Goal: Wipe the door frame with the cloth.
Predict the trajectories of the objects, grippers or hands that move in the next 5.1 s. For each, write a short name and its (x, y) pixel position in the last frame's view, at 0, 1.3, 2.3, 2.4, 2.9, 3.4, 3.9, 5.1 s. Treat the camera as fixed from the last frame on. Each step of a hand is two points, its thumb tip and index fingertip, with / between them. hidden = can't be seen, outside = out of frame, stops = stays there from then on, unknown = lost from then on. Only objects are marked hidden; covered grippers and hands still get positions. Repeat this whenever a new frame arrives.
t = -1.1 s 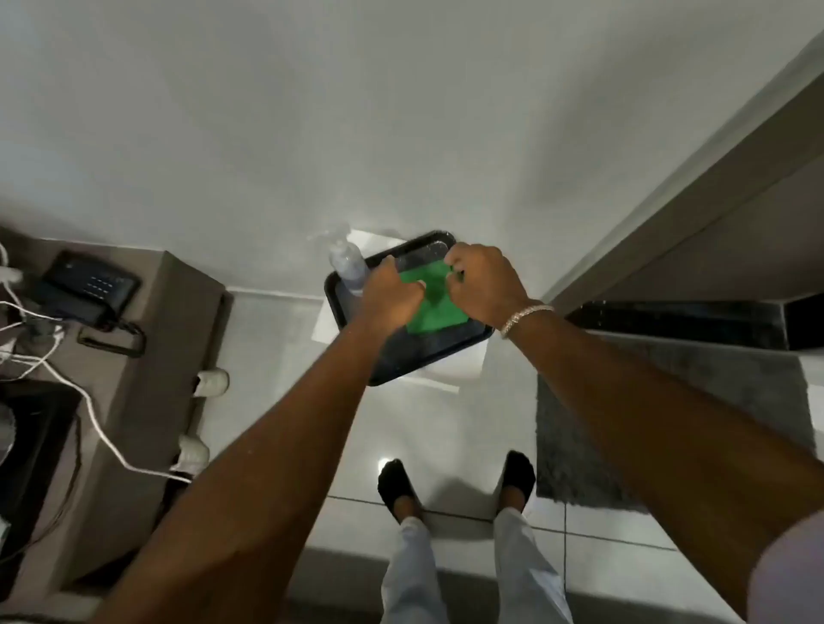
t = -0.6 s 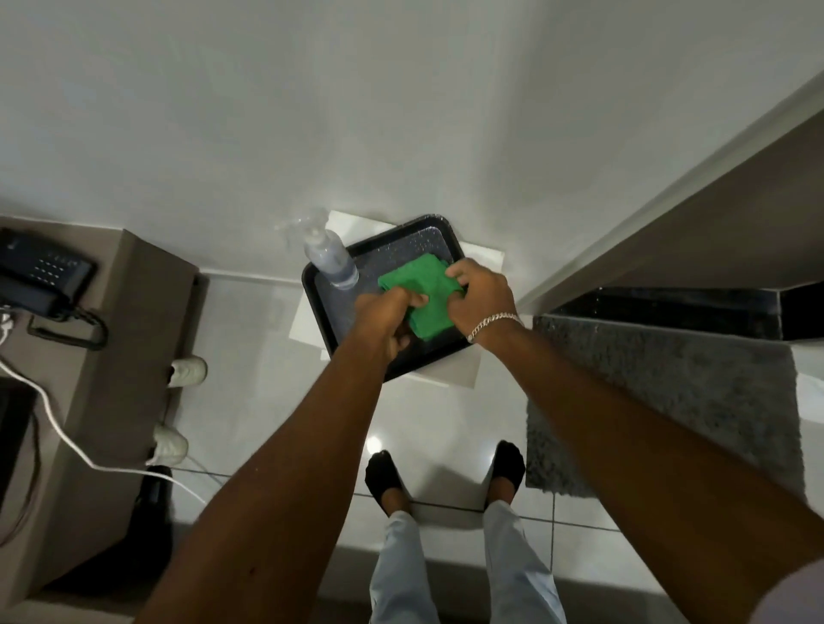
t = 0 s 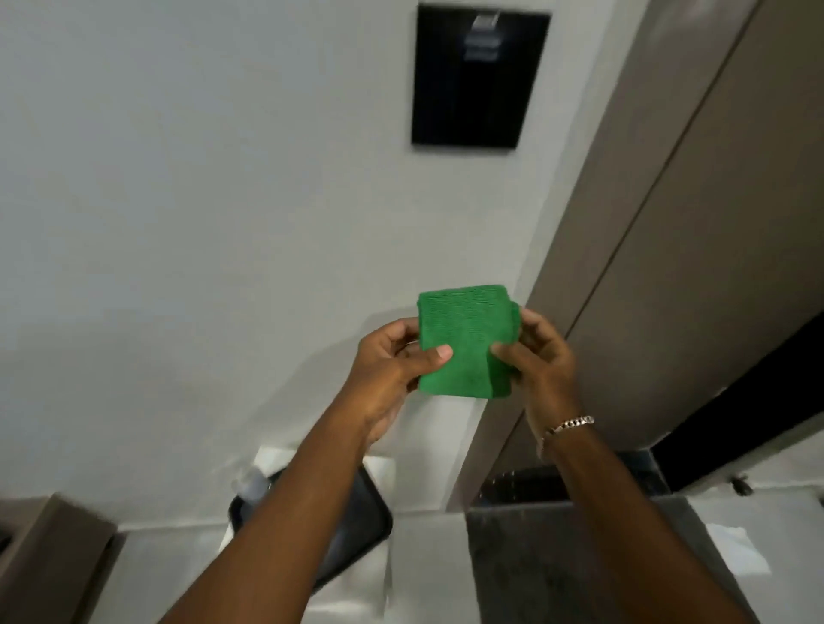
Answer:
folded green cloth: (466, 341) outside outside outside outside outside outside outside
left hand: (454, 351)/(449, 323) outside outside outside unknown
right hand: (496, 343)/(508, 307) outside outside outside outside outside outside outside

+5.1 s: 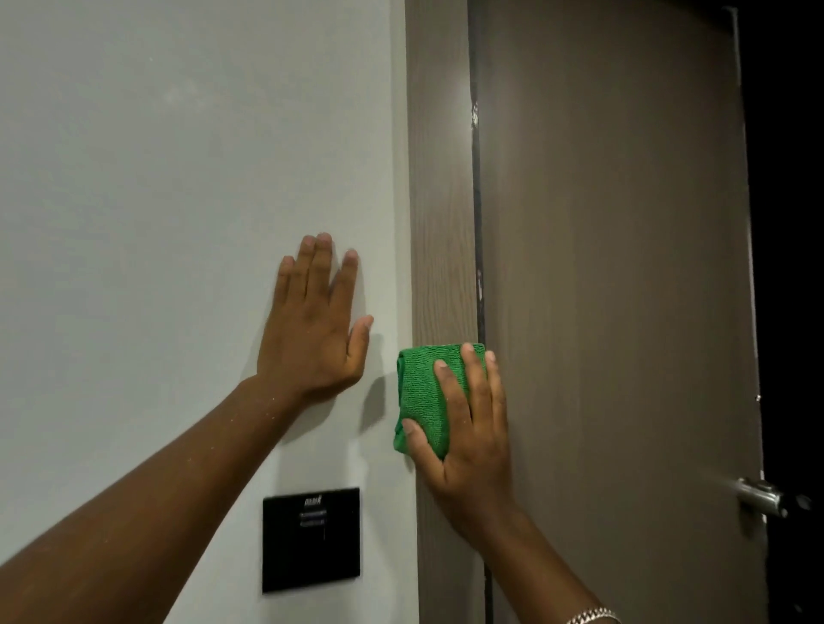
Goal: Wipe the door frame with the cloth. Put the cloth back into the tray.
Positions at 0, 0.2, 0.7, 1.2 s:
folded green cloth: (439, 398) (446, 466) outside outside
left hand: (367, 319)/(345, 252) (421, 464)/(400, 405) outside outside
right hand: (411, 415)/(444, 358) (419, 488)/(455, 425) outside outside

